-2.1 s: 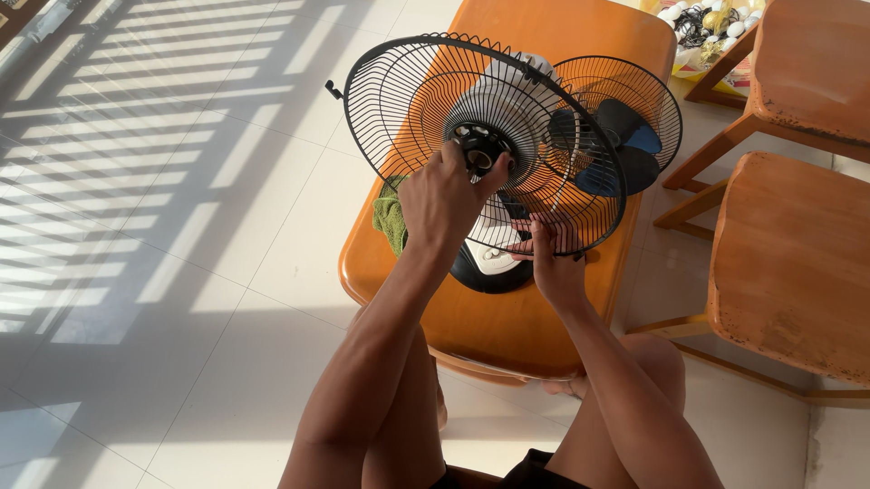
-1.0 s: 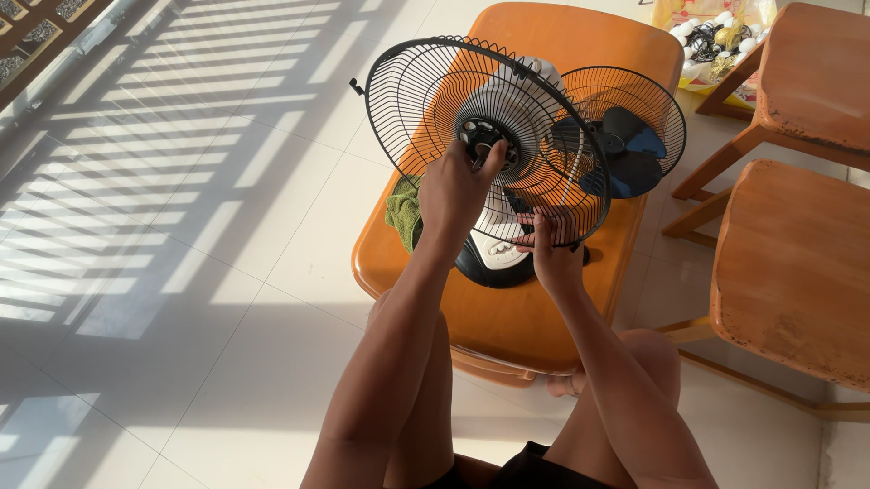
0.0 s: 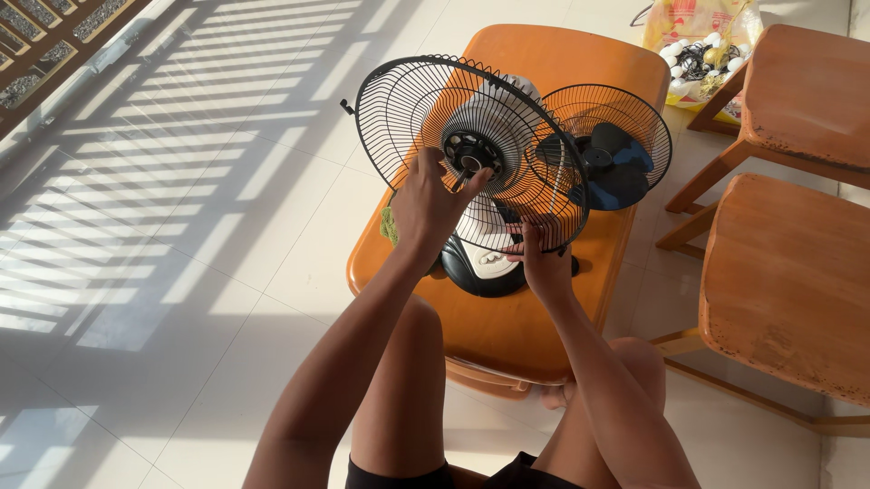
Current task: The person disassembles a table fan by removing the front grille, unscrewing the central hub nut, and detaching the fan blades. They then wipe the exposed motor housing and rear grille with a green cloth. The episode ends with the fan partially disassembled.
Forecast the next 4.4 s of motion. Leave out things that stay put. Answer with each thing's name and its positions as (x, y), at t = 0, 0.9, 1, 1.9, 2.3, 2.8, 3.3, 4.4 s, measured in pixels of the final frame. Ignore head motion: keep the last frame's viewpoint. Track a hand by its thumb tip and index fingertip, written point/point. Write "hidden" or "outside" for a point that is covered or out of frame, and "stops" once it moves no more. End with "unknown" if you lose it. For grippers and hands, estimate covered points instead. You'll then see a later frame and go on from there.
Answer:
left hand: (496, 177)/(444, 162) (487, 162)/(448, 166) (489, 158)/(457, 176) (489, 177)/(448, 147) (494, 182)/(451, 165) (492, 154)/(466, 192) (489, 162)/(462, 183) (489, 158)/(456, 195)
right hand: (526, 224)/(519, 222) (519, 227)/(512, 222) (511, 226)/(507, 230) (524, 226)/(520, 223) (523, 227)/(518, 224) (526, 226)/(520, 221) (532, 223)/(522, 220) (541, 217)/(536, 215)

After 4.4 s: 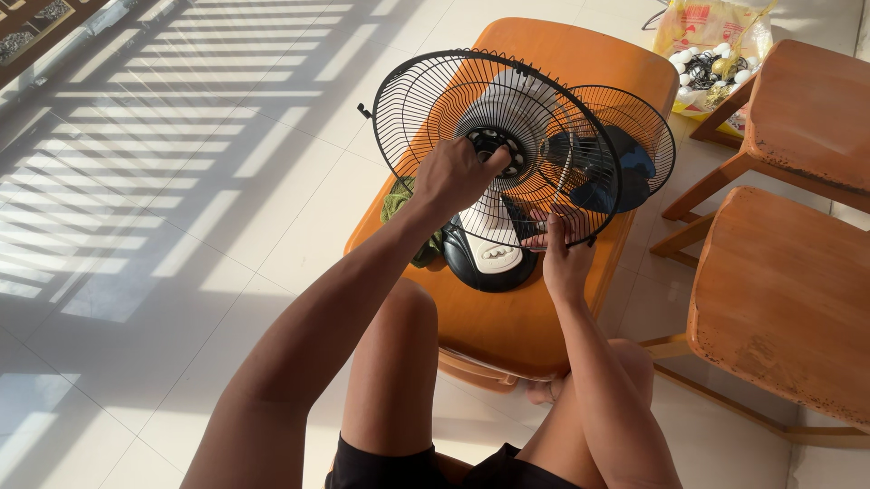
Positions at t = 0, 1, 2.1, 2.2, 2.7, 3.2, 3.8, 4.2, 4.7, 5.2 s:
black wire rear fan grille: (496, 149) (514, 147) (514, 147) (514, 147) (514, 147) (505, 148) (504, 142) stops
white table fan body with black base: (511, 109) (518, 107) (518, 107) (518, 107) (518, 107) (534, 110) (532, 101) (531, 106) (560, 128) (562, 132)
green cloth: (400, 206) (400, 206) (411, 193) (432, 194) (499, 205) (504, 211) (495, 207) (493, 195) (488, 178) (487, 183)
black plastic locking nut: (489, 152) (505, 152) (505, 152) (505, 152) (505, 152) (508, 148) (494, 140) (491, 133) hidden hidden
left hand: (505, 152)/(469, 188) (465, 208)/(457, 229) (372, 175)/(393, 161) (391, 169)/(409, 149) (474, 196)/(489, 160) (500, 178)/(478, 130) (494, 168)/(471, 132) (492, 168)/(468, 123) (497, 159)/(473, 116) (502, 165)/(485, 113)
right hand: (552, 216)/(547, 214) (500, 267)/(502, 276) (513, 239)/(501, 239) (526, 235)/(513, 233) (690, 211)/(683, 191) (623, 197)/(585, 182) (615, 148)/(591, 156) (533, 89)/(532, 65) (572, 113)/(572, 87) (575, 113)/(581, 89)

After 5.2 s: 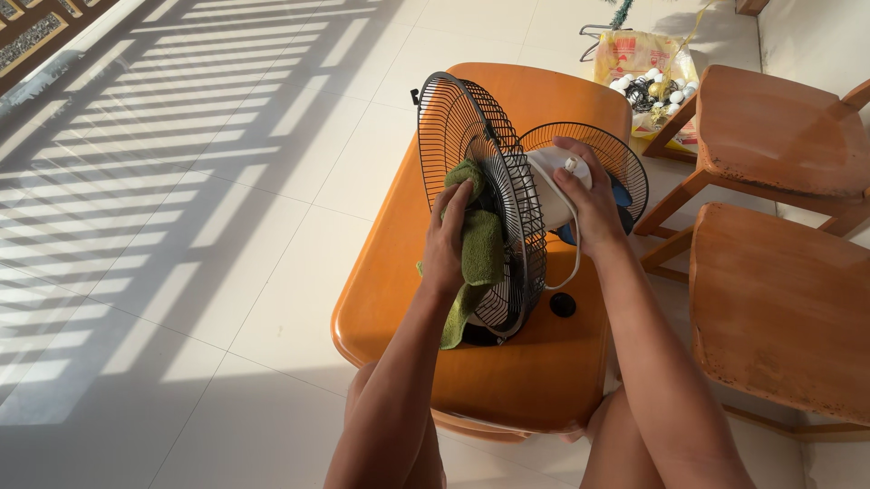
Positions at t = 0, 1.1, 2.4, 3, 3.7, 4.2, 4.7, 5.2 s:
green cloth: (477, 244) (479, 248) (475, 242) (470, 252) (472, 233) (467, 238) (457, 241) (445, 242)
left hand: (491, 227)/(469, 179) (491, 206)/(473, 180) (482, 214)/(476, 204) (487, 223)/(472, 190) (483, 208)/(482, 206) (487, 205)/(485, 203) (466, 213)/(472, 209) (431, 216)/(442, 213)

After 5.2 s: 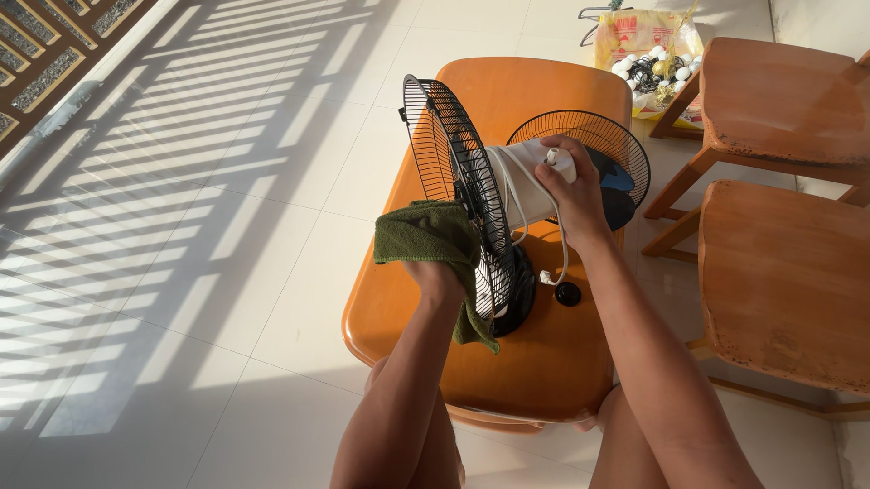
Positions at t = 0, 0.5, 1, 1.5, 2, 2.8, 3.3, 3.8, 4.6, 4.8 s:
green cloth: (436, 244) (392, 235) (464, 231) (464, 227) (443, 219) (447, 226) (458, 237) (458, 227) (466, 235) (471, 238)
left hand: (420, 220)/(431, 216) (387, 218)/(393, 206) (477, 219)/(450, 179) (475, 203)/(449, 178) (453, 200)/(449, 190) (456, 202)/(451, 186) (472, 222)/(464, 193) (464, 210)/(459, 201) (468, 215)/(464, 209) (458, 211)/(463, 229)
right hand: (537, 168)/(543, 149) (536, 167)/(543, 147) (541, 168)/(545, 147) (537, 167)/(542, 149) (538, 167)/(543, 146) (533, 169)/(540, 151) (535, 251)/(551, 187) (540, 272)/(558, 226) (537, 276)/(549, 230) (514, 291)/(540, 230)

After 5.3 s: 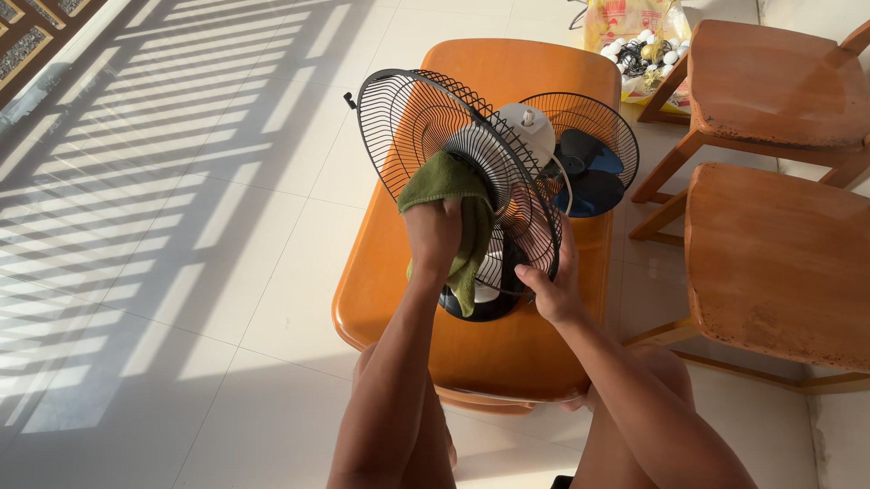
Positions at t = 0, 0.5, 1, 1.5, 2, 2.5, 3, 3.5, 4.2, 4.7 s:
green cloth: (455, 204) (458, 201) (456, 207) (455, 206) (457, 203) (457, 207) (456, 200) (452, 199) (457, 209) (468, 226)
left hand: (456, 182)/(447, 177) (486, 195)/(456, 172) (480, 201)/(462, 184) (479, 209)/(462, 189) (483, 205)/(468, 189) (480, 205)/(465, 189) (481, 204)/(463, 190) (480, 208)/(463, 193) (478, 221)/(464, 196) (443, 176)/(456, 180)

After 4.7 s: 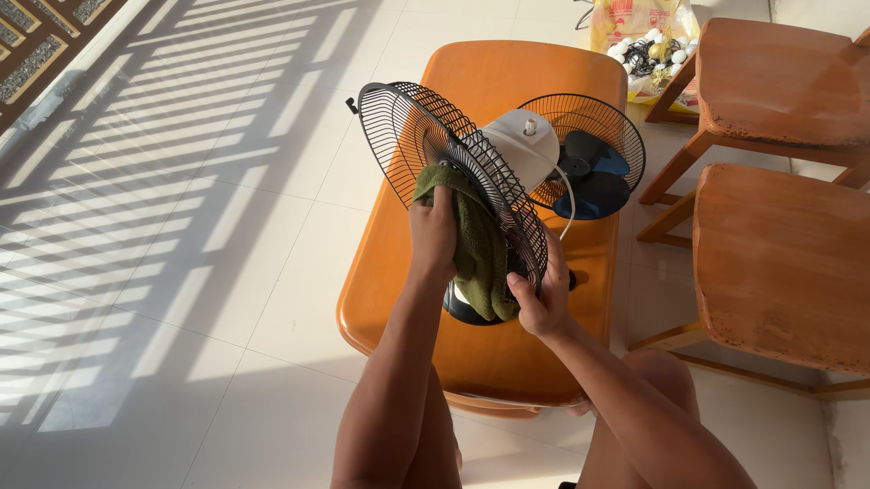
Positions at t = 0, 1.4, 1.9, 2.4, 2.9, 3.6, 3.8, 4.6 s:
black wire rear fan grille: (457, 187) (459, 209) (450, 247) (597, 243) (723, 150) (598, 156) (587, 153) (587, 153)
white table fan body with black base: (515, 152) (519, 161) (500, 163) stops
green cloth: (470, 231) (439, 237) (396, 260) (451, 300) (452, 254) (538, 261) (543, 255) (537, 263)
black plastic locking nut: hidden hidden hidden (432, 281) (438, 230) (545, 243) (552, 237) hidden
left hand: (445, 181)/(458, 184) (412, 203)/(421, 199) (351, 240)/(371, 225) (435, 292)/(434, 264) (417, 241)/(443, 231) (544, 264)/(543, 246) (547, 258)/(547, 242) (544, 256)/(545, 244)
right hand: (513, 276)/(535, 221) (525, 279)/(540, 226) (542, 300)/(543, 247) (720, 249)/(685, 212) (756, 234)/(742, 208) (620, 190)/(608, 194) (607, 187)/(597, 193) (604, 212)/(600, 220)

